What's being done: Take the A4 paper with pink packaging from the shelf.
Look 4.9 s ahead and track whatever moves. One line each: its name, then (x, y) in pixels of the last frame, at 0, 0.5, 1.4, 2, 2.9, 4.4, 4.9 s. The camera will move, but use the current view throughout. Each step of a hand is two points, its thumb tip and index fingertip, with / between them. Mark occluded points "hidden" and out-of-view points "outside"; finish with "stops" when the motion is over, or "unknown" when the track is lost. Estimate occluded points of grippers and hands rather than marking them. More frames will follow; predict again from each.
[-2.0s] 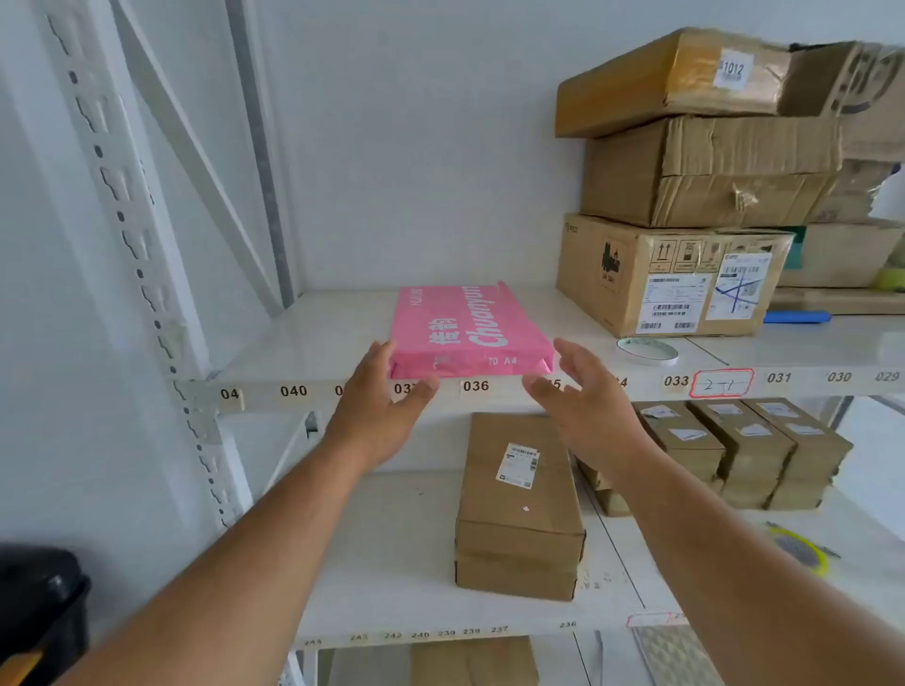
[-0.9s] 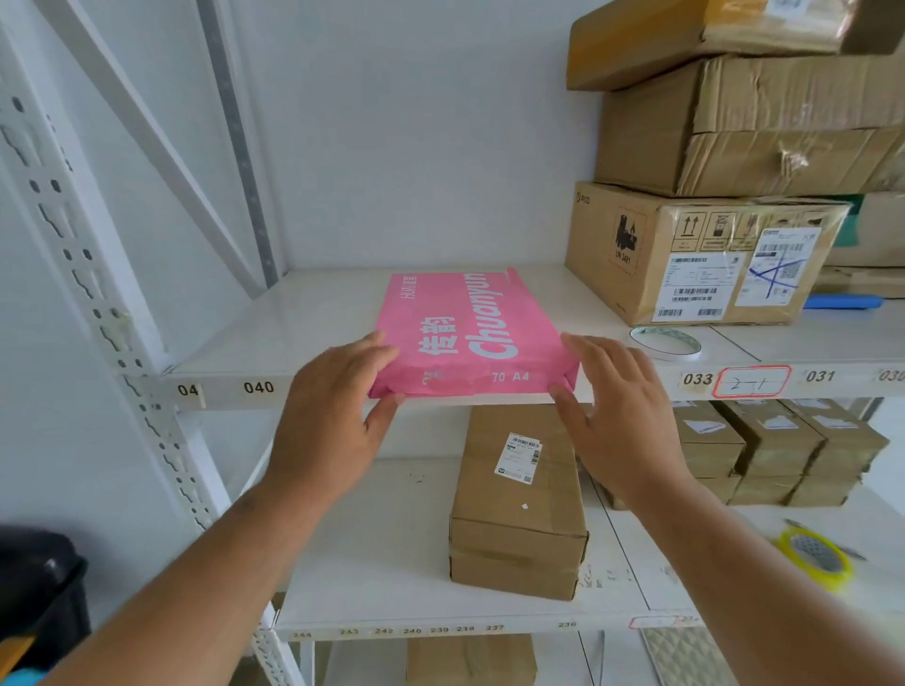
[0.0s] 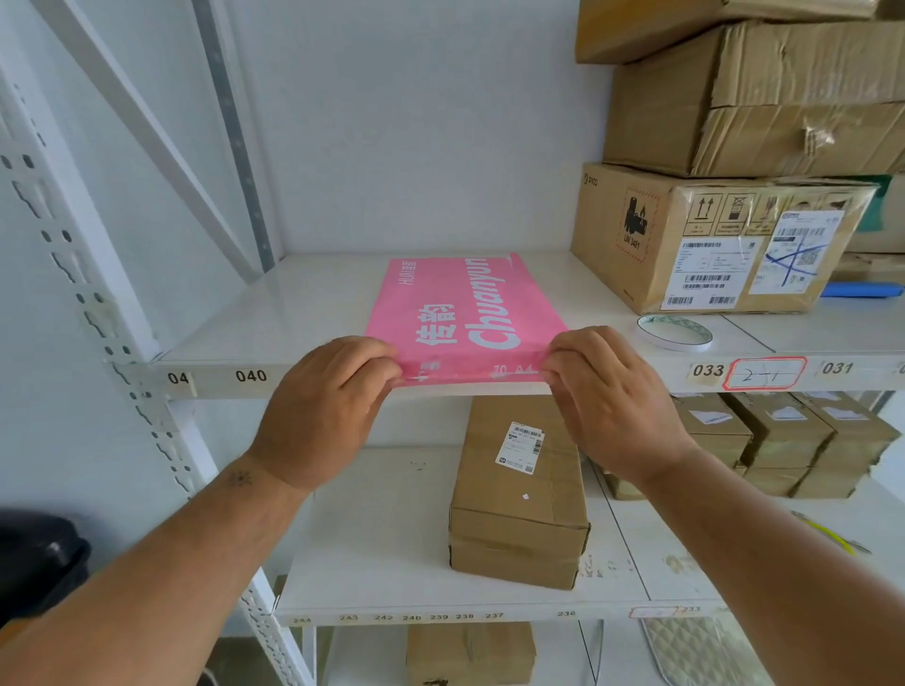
pink A4 paper package: (462, 315) (463, 315) (467, 323) (476, 315) (479, 318) (480, 309) (484, 304)
stack of white A4 sheets: hidden hidden hidden hidden (487, 382) (503, 372) (474, 384)
left hand: (388, 369)/(383, 368) (394, 367)/(390, 351) (363, 392)/(362, 341) (457, 361)/(451, 324) (462, 364)/(426, 350) (481, 360)/(482, 323) (490, 353)/(477, 329)
right hand: (557, 362)/(559, 365) (552, 364)/(549, 360) (551, 408)/(581, 344) (554, 382)/(564, 357) (488, 399)/(488, 392) (478, 373)/(470, 376) (486, 381)/(489, 399)

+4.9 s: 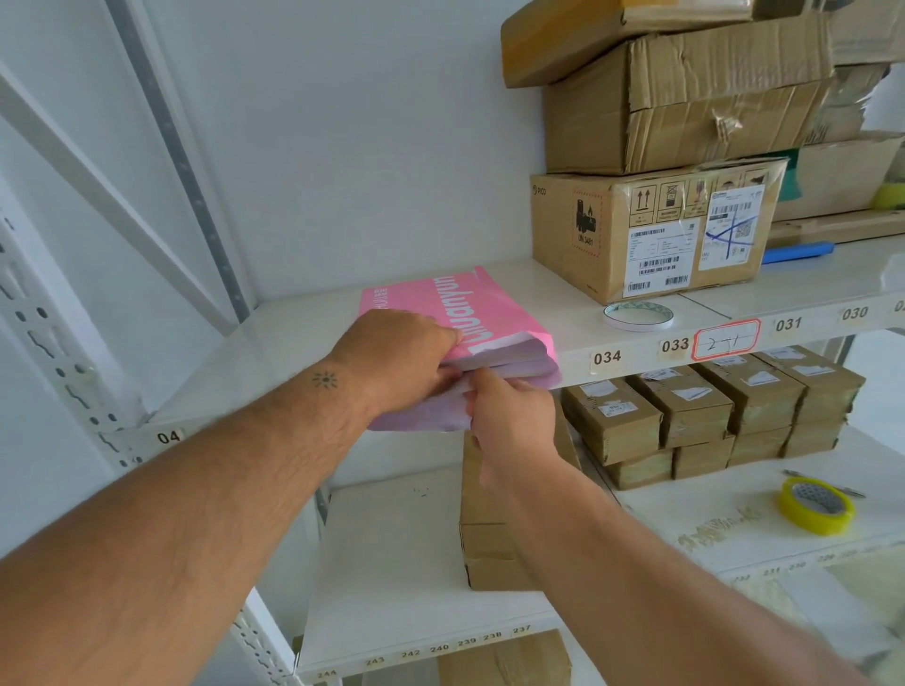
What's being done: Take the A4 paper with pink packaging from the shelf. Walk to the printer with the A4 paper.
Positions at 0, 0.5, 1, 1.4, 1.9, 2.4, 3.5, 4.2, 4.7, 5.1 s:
pink A4 paper package: (457, 315) (452, 321) (449, 319) (462, 324) (459, 343) (459, 343) hidden hidden hidden hidden
stack of white A4 sheets: (460, 392) (467, 410) (479, 444) (635, 655) outside (819, 619) outside hidden hidden hidden
left hand: (470, 360)/(455, 341) (461, 367)/(464, 331) (459, 369)/(467, 328) (412, 372)/(400, 322) (434, 496)/(446, 454) (711, 483)/(714, 392) outside unknown
right hand: (471, 387)/(476, 403) (494, 404)/(482, 414) (531, 468)/(501, 475) (745, 636)/outside outside outside/(902, 597) outside unknown

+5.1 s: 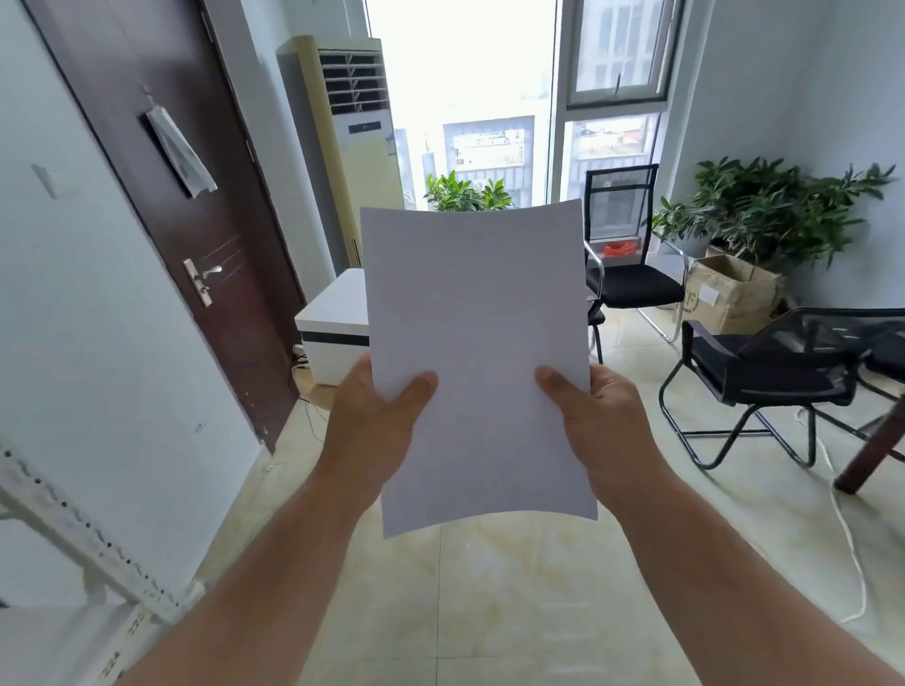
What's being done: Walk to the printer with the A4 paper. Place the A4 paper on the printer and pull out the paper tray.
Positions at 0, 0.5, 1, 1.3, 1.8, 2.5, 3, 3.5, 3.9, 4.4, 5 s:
stack of white A4 sheets: (479, 365) (509, 298) (499, 254) (504, 242) (475, 240) (409, 254) (386, 276) (373, 302) (370, 309) (363, 311) (367, 300)
left hand: (430, 373)/(422, 356) (483, 292)/(478, 280) (480, 243)/(477, 233) (495, 226)/(489, 222) (481, 218)/(474, 216) (420, 237)/(412, 231) (400, 257)/(386, 255) (381, 281)/(366, 286) (374, 289)/(359, 295) (368, 294)/(361, 295) (377, 292)/(361, 302)
right hand: (544, 371)/(537, 369) (558, 292)/(553, 294) (534, 242)/(531, 244) (538, 226)/(534, 227) (508, 217)/(505, 220) (437, 224)/(437, 226) (407, 236)/(404, 245) (394, 261)/(379, 263) (389, 267)/(375, 272) (384, 273)/(379, 275) (397, 266)/(401, 255)

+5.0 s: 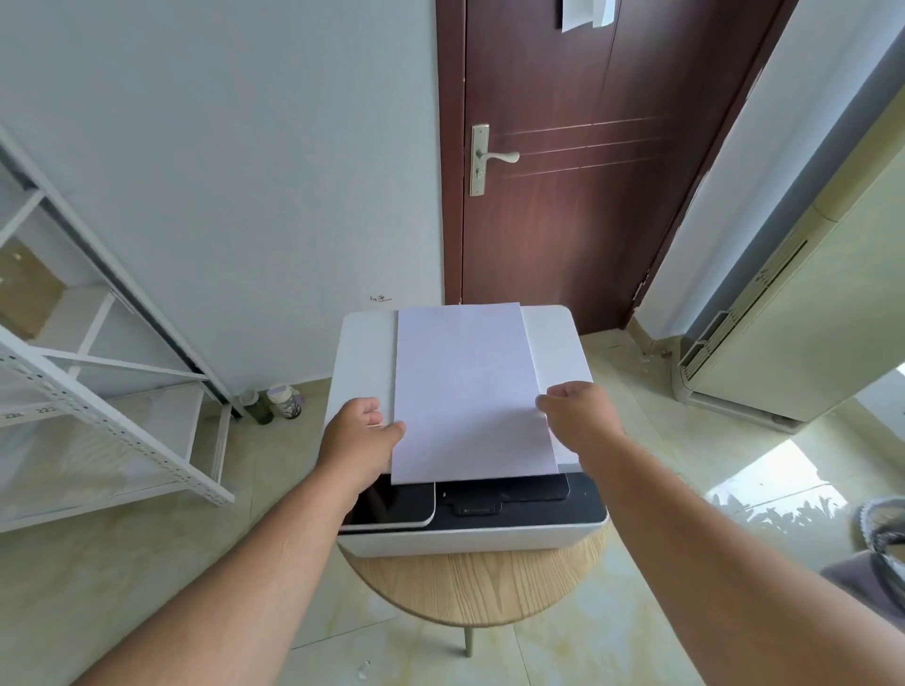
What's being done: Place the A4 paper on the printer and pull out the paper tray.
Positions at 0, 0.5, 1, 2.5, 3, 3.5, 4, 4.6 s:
left hand: (400, 419)/(377, 399) (368, 600)/(359, 586) (379, 569)/(345, 551) (374, 544)/(361, 538) (372, 545)/(355, 550) (371, 542)/(349, 556) (371, 543)/(355, 558) (363, 551)/(348, 583)
right hand: (551, 411)/(574, 408) (550, 577)/(549, 581) (554, 564)/(581, 543) (543, 539)/(574, 531) (547, 538)/(575, 540) (545, 539)/(579, 547) (546, 538)/(574, 550) (561, 537)/(581, 576)

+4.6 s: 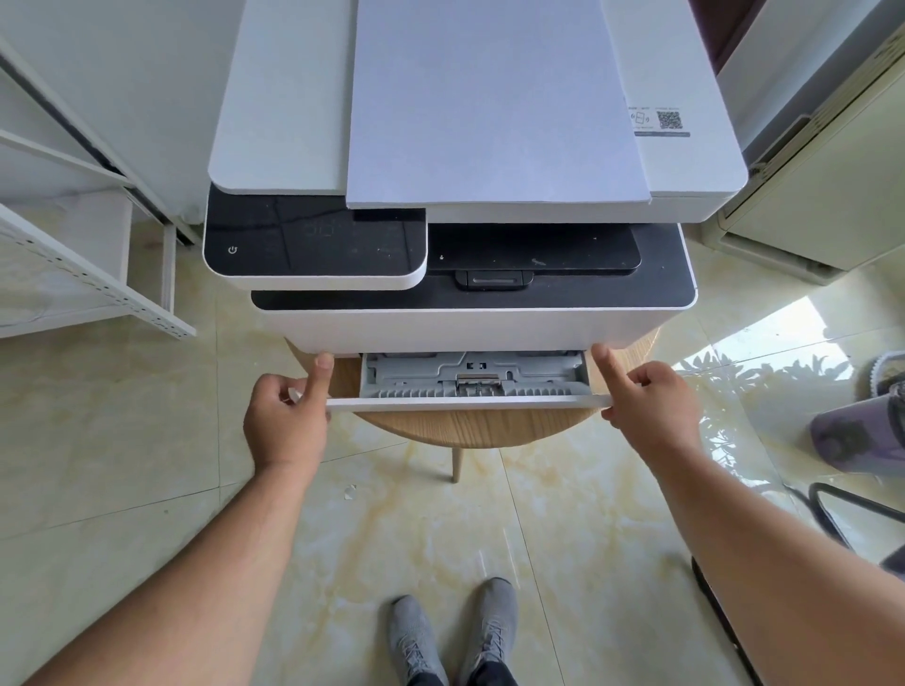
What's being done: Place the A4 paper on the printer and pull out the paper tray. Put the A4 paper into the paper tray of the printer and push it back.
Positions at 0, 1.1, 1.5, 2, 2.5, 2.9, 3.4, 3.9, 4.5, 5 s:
stack of white A4 sheets: (489, 85) (489, 85) (489, 85) (489, 85) (489, 85) (489, 85) (483, 95) (494, 163) (483, 157) outside
printer paper tray: (472, 382) (480, 448) (480, 455) (477, 452) (474, 434) stops
left hand: (322, 353)/(307, 394) (336, 544)/(310, 533) (343, 565)/(317, 541) (329, 568)/(312, 536) (290, 529)/(268, 484) (356, 290)/(321, 238) (369, 198)/(344, 177) (347, 191)/(331, 193) (392, 62)/(384, 32) outside
right hand: (606, 339)/(622, 392) (649, 549)/(634, 539) (637, 562)/(642, 547) (636, 571)/(642, 547) (680, 529)/(699, 506) (708, 289)/(722, 269) (617, 194)/(615, 215) (610, 201)/(604, 213) (625, 156)/(596, 148) outside

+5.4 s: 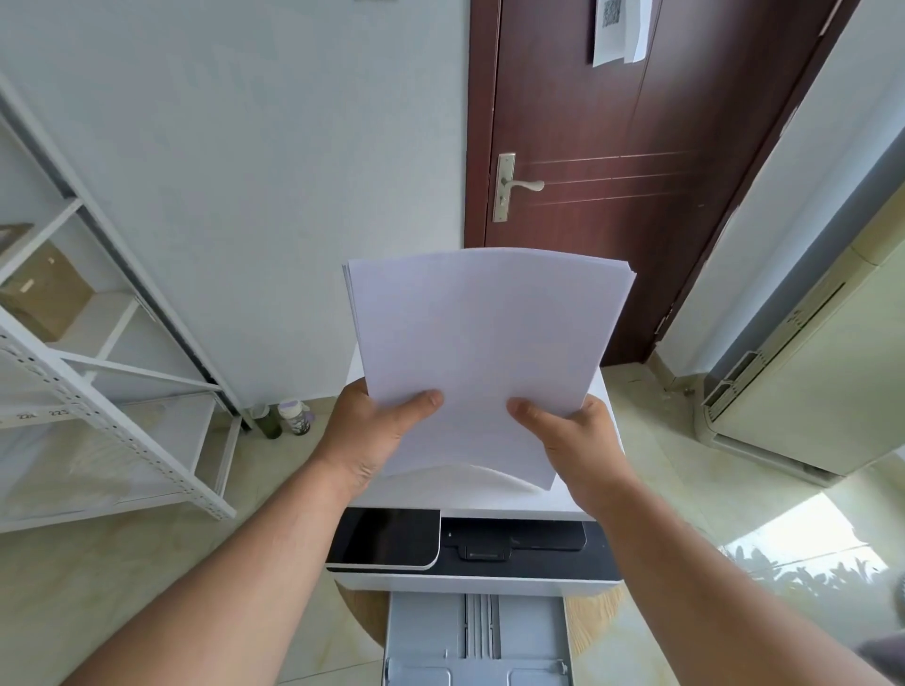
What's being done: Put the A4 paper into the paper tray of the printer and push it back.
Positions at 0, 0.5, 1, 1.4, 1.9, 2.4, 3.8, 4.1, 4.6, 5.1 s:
stack of white A4 sheets: (479, 365) (480, 369) (477, 363) (486, 375) (480, 385) (484, 388) (471, 486) (455, 614) outside outside
left hand: (436, 398)/(429, 373) (445, 402)/(435, 376) (437, 403)/(429, 381) (443, 356)/(433, 337) (414, 302)/(408, 304) (372, 242)/(394, 317) (399, 622)/(400, 600) outside outside outside
right hand: (511, 404)/(513, 386) (507, 411)/(513, 392) (501, 407)/(511, 401) (508, 389)/(518, 374) (518, 383)/(527, 359) (512, 375)/(522, 355) (493, 611)/(498, 566) outside outside outside

